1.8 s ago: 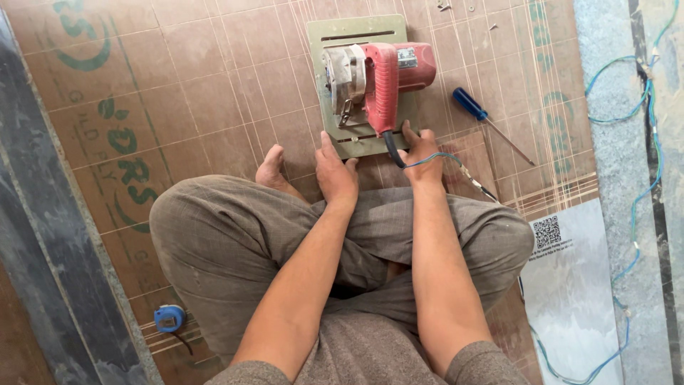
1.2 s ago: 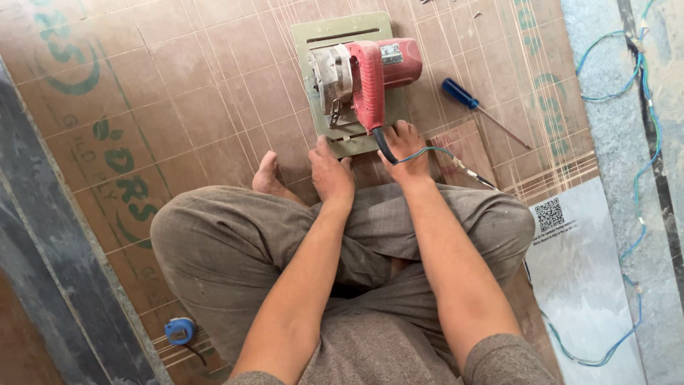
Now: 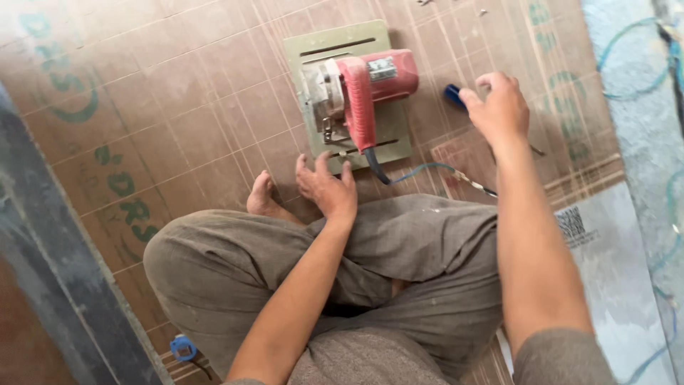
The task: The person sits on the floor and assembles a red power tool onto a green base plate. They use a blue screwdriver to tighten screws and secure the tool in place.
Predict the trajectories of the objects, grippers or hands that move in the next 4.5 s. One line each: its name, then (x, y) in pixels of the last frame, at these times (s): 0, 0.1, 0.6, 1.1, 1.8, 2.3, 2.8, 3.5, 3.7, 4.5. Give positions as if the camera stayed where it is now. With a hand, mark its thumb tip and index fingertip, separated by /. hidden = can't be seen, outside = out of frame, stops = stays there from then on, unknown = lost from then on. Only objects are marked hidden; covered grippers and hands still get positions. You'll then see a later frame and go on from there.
blue-handled screwdriver: (462, 98) (480, 111) (520, 145) hidden outside (24, 208) outside (30, 201) outside hidden
left hand: (347, 166)/(327, 155) (348, 165)/(333, 155) (334, 158)/(315, 143) (342, 158)/(305, 145) (357, 155)/(307, 150) stops
right hand: (459, 95)/(476, 84) (446, 96)/(462, 71) (601, 88)/(603, 92) (404, 146)/(398, 158) (406, 128)/(402, 143) (416, 119)/(408, 137) (411, 117)/(404, 135) (414, 120)/(407, 134) (398, 117)/(395, 124) (360, 150)/(358, 117)

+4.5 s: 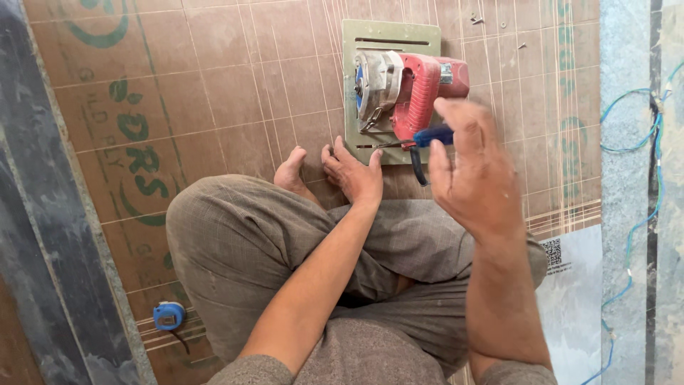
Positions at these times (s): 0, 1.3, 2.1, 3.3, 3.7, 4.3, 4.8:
blue-handled screwdriver: (415, 141) (460, 160) (471, 164) (471, 163) (473, 161) (472, 155) (465, 155)
left hand: (381, 148)/(334, 133) (486, 148)/(463, 144) (484, 157)/(473, 142) (483, 154)/(472, 143) (486, 156)/(476, 136) (483, 149)/(469, 130) (483, 147)/(467, 129)
right hand: (431, 145)/(445, 114) (482, 169)/(459, 145) (482, 174)/(495, 156) (496, 174)/(500, 152) (485, 177)/(502, 150) (506, 171)/(496, 140) (479, 163)/(477, 138)

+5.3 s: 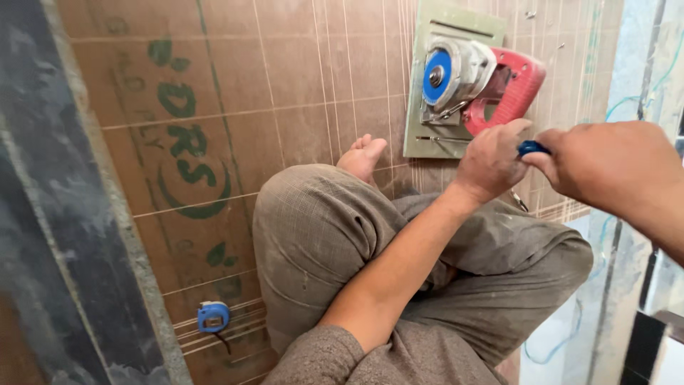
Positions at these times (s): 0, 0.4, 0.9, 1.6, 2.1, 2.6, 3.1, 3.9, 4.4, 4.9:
blue-handled screwdriver: (522, 150) outside (585, 89) (582, 94) (569, 91) (541, 63) (520, 60) (518, 56) (525, 52) (531, 50)
left hand: (531, 148)/(527, 122) (532, 180)/(495, 114) (396, 44)/(372, 55) (378, 112)/(388, 115) (377, 103)/(385, 115) outside/(397, 8) outside/(398, 14) outside/(399, 14) outside outside
right hand: (534, 159)/(559, 154) outside (539, 74)/(529, 82) (540, 81)/(529, 93) (529, 82)/(520, 94) (504, 81)/(497, 87) (499, 91)/(481, 89) (497, 90)/(480, 88) (493, 86)/(504, 90) (516, 29)/(519, 19)

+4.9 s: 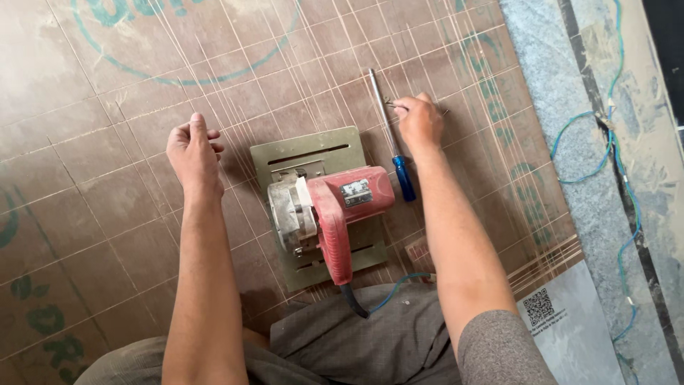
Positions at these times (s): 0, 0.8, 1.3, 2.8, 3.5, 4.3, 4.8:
small metal screw: (393, 105) (325, 107) hidden hidden hidden (316, 113) (315, 114)
left hand: (198, 113)/(205, 124) (304, 124)/(305, 106) (285, 135)/(285, 126) (287, 141)/(288, 134) (288, 131)/(287, 126) (307, 107)/(309, 103) (311, 112)/(318, 105)
right hand: (394, 106)/(394, 96) (338, 104)/(340, 104) (390, 101)/(391, 95) (430, 95)/(429, 88) (391, 105)/(390, 103) (320, 117)/(323, 114) (326, 118)/(326, 111)

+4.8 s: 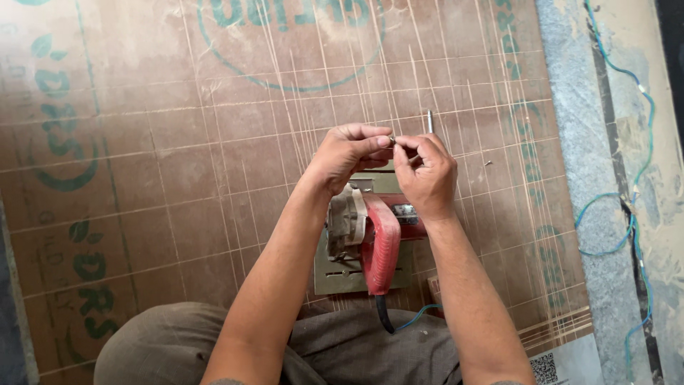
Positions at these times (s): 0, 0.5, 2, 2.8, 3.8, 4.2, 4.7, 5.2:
blue-handled screwdriver: (431, 125) (431, 125) (431, 125) (438, 177) (532, 211) (474, 196) (400, 164) (397, 159)
small metal screw: (391, 140) (372, 145) hidden (348, 174) stops
left hand: (381, 138)/(386, 134) (366, 148)/(364, 143) (344, 177)/(344, 171) stops
right hand: (397, 146)/(399, 140) (371, 150)/(369, 140) (438, 203)/(446, 187) (435, 200)/(444, 186) (587, 209)/(575, 196) (562, 223)/(499, 196) (446, 150)/(419, 165) (445, 141)/(416, 160)

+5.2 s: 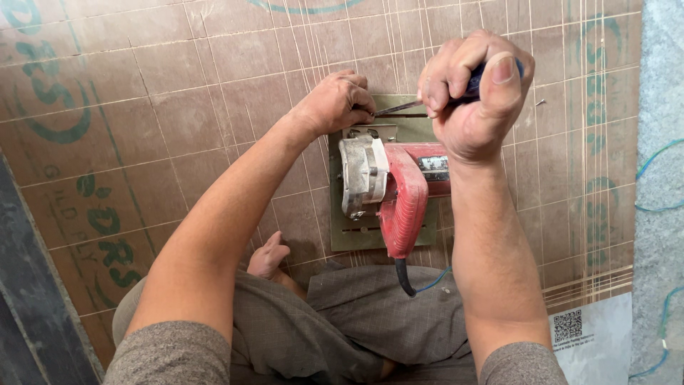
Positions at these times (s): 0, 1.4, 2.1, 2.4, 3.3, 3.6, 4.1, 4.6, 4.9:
blue-handled screwdriver: (438, 98) (425, 92) hidden hidden (422, 89) (407, 89) (427, 87) (428, 81) (422, 74)
left hand: (367, 121)/(369, 112) (432, 102)/(439, 89) (446, 104)/(459, 85) (452, 99)/(466, 73) (456, 87)/(444, 52) (435, 91)/(433, 87) (447, 86)/(444, 76) (445, 84)/(433, 89) (443, 80)/(439, 80)
right hand: (505, 69)/(458, 96) (472, 72)/(432, 71) (342, 63)/(372, 38) (344, 49)/(403, 34) (426, 36)/(430, 80) (434, 18)/(420, 56) (448, 11)/(429, 45) (447, 16)/(429, 44) (428, 1)/(420, 25)

